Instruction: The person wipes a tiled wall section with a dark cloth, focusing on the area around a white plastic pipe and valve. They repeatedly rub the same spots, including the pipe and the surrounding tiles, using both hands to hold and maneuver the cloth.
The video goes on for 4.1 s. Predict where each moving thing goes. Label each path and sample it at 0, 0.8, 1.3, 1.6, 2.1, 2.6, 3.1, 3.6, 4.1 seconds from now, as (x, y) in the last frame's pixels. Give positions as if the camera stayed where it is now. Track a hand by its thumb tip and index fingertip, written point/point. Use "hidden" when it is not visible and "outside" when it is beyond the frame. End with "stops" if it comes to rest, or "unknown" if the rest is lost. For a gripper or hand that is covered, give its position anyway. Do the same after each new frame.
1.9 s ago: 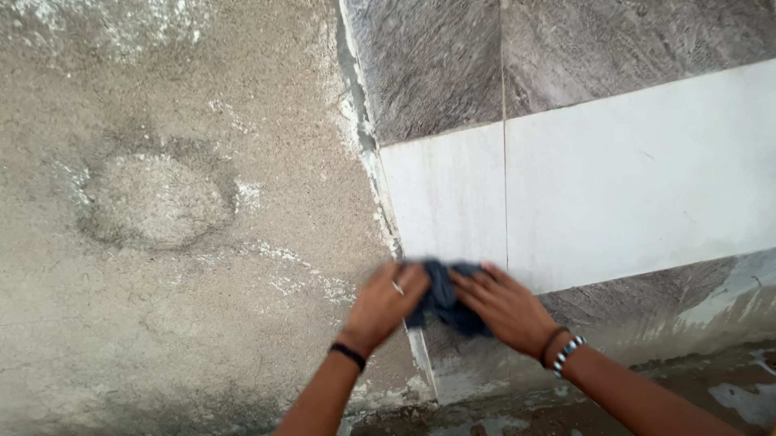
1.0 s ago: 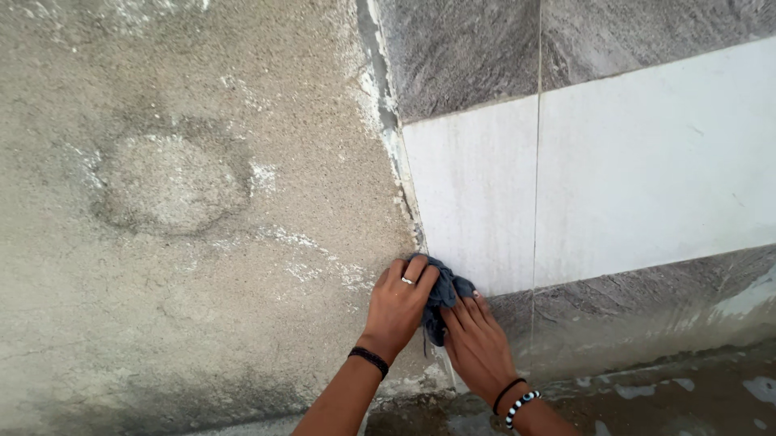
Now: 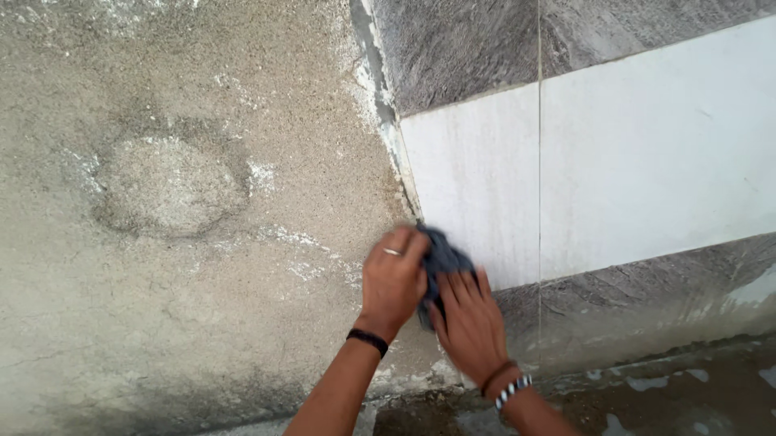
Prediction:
dark blue-grey cloth: (440, 266) (441, 289) (418, 194) (439, 277) (477, 245) (505, 280) (546, 230) (588, 201) (567, 257)
left hand: (413, 259)/(420, 242) (421, 259)/(430, 254) (388, 195)/(392, 179) (412, 278)/(420, 272) (448, 247)/(455, 238) (477, 284)/(488, 274) (507, 245)/(520, 228) (553, 206)/(570, 185) (532, 267)/(555, 243)
right hand: (430, 304)/(442, 273) (436, 335)/(450, 294) (438, 215)/(435, 181) (455, 300)/(448, 276) (470, 281)/(482, 254) (479, 308)/(499, 273) (513, 265)/(542, 228) (529, 239)/(554, 198) (532, 291)/(555, 255)

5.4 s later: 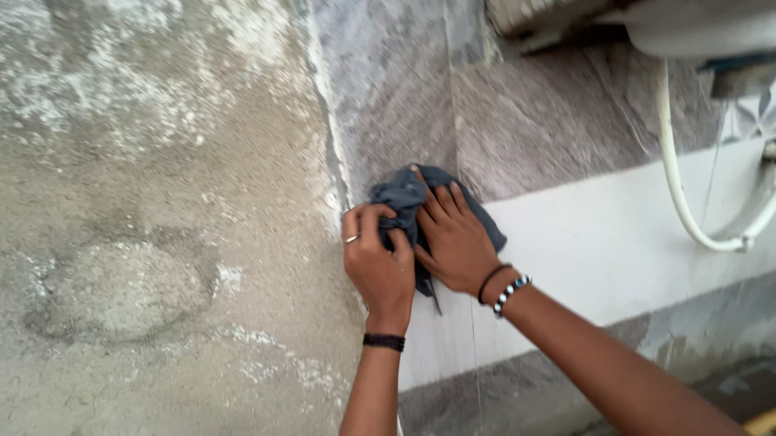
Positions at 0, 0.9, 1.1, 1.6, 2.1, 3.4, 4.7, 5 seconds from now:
dark blue-grey cloth: (412, 208) (396, 175) (369, 134) (409, 154) (506, 262) (569, 263) (625, 221) (644, 241)
left hand: (388, 229)/(389, 216) (380, 224)/(377, 189) (383, 221)/(364, 164) (402, 199)/(392, 162) (481, 295)/(493, 265) (547, 277)/(571, 248) (640, 224)/(607, 213) (626, 225)/(614, 222)
right hand: (409, 244)/(417, 203) (403, 199)/(394, 158) (387, 143)/(376, 113) (414, 189)/(413, 153) (494, 290)/(499, 267) (540, 298)/(560, 262) (637, 210)/(632, 199) (661, 239)/(654, 243)

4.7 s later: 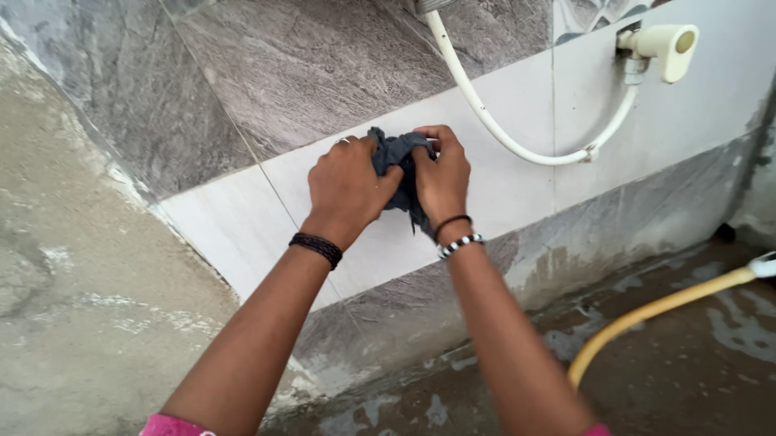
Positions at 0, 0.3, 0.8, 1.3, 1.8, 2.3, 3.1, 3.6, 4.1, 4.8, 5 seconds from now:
dark blue-grey cloth: (399, 166) (415, 187) (471, 201) (492, 173) (557, 186) (639, 96) (684, 88) (696, 160) (642, 60) (651, 111) (661, 121)
left hand: (398, 170)/(371, 159) (388, 171)/(380, 169) (412, 143)/(415, 159) (438, 148)/(433, 172) (522, 186)/(518, 197) (583, 94)/(599, 60) (669, 93)/(693, 51) (642, 141)/(643, 121) (619, 75)/(623, 47) (639, 127)/(624, 99) (635, 124)/(626, 108)
right hand: (422, 151)/(420, 137) (435, 184)/(438, 187) (525, 219)/(521, 206) (552, 137)/(546, 127) (636, 116)/(630, 133) (695, 100)/(696, 57) (688, 127)/(681, 93) (743, 139)/(718, 132) (656, 81)/(655, 30) (669, 127)/(660, 89) (691, 114)/(670, 105)

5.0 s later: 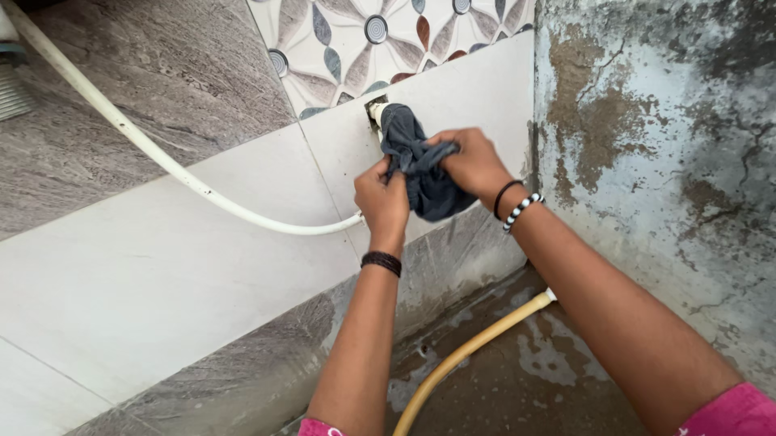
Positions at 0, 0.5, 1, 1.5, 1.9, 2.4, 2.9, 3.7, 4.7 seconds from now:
dark blue-grey cloth: (421, 166) (387, 121) (428, 192) (377, 141) (396, 168) (414, 170) (395, 162) (388, 132) (390, 146)
left hand: (398, 171)/(393, 154) (380, 142)/(366, 94) (416, 215)/(416, 166) (361, 157)/(335, 137) (392, 185)/(394, 167) (379, 163)/(366, 164) (381, 168)/(374, 137) (382, 160)/(373, 130) (367, 156)/(354, 142)
right hand: (441, 158)/(425, 150) (405, 137)/(375, 84) (444, 206)/(419, 169) (412, 152)/(396, 83) (417, 197)/(390, 148) (449, 156)/(431, 127) (413, 182)/(408, 123) (400, 161)/(372, 101) (409, 138)/(405, 90)

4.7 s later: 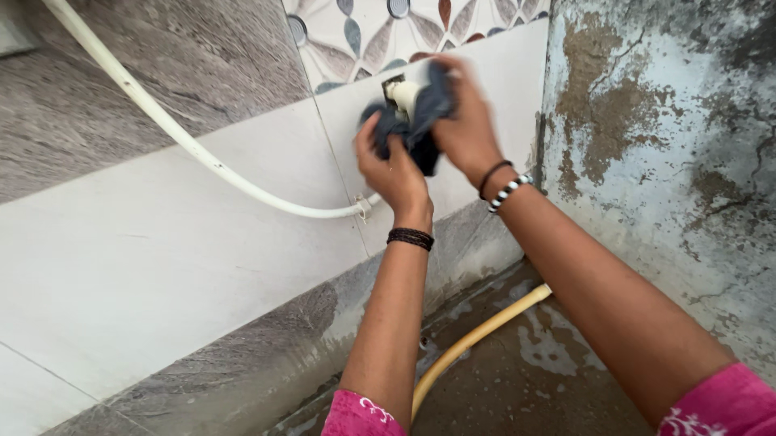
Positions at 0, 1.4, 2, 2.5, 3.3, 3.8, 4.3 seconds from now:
dark blue-grey cloth: (415, 125) (443, 188) (420, 148) (418, 154) (442, 189) (439, 180) (467, 109)
left hand: (390, 135)/(375, 120) (409, 172)/(407, 161) (391, 146)/(384, 141) (384, 155)/(379, 150) (381, 149)/(400, 155) (394, 143)/(409, 139) (432, 135)/(427, 119)
right hand: (435, 116)/(433, 65) (461, 157)/(451, 157) (448, 125)/(429, 119) (437, 134)/(423, 127) (468, 179)/(484, 179) (440, 177)/(438, 172) (461, 88)/(464, 73)

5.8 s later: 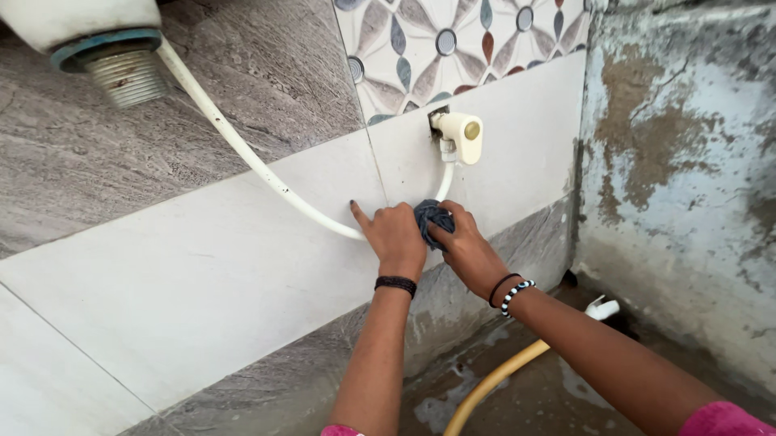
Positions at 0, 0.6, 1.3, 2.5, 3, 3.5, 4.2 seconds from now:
dark blue-grey cloth: (433, 220) (434, 229) (438, 225) (437, 183) (443, 193) (436, 215) (443, 211)
left hand: (401, 226)/(409, 232) (408, 223)/(412, 227) (424, 228)/(426, 232) (420, 228)/(424, 236) (419, 229)/(423, 237) (415, 231)/(419, 239) (413, 232)/(417, 239)
right hand: (453, 254)/(429, 226) (439, 248)/(431, 217) (439, 244)/(432, 214) (459, 213)/(445, 193) (470, 214)/(451, 199) (461, 243)/(440, 222) (475, 228)/(453, 215)

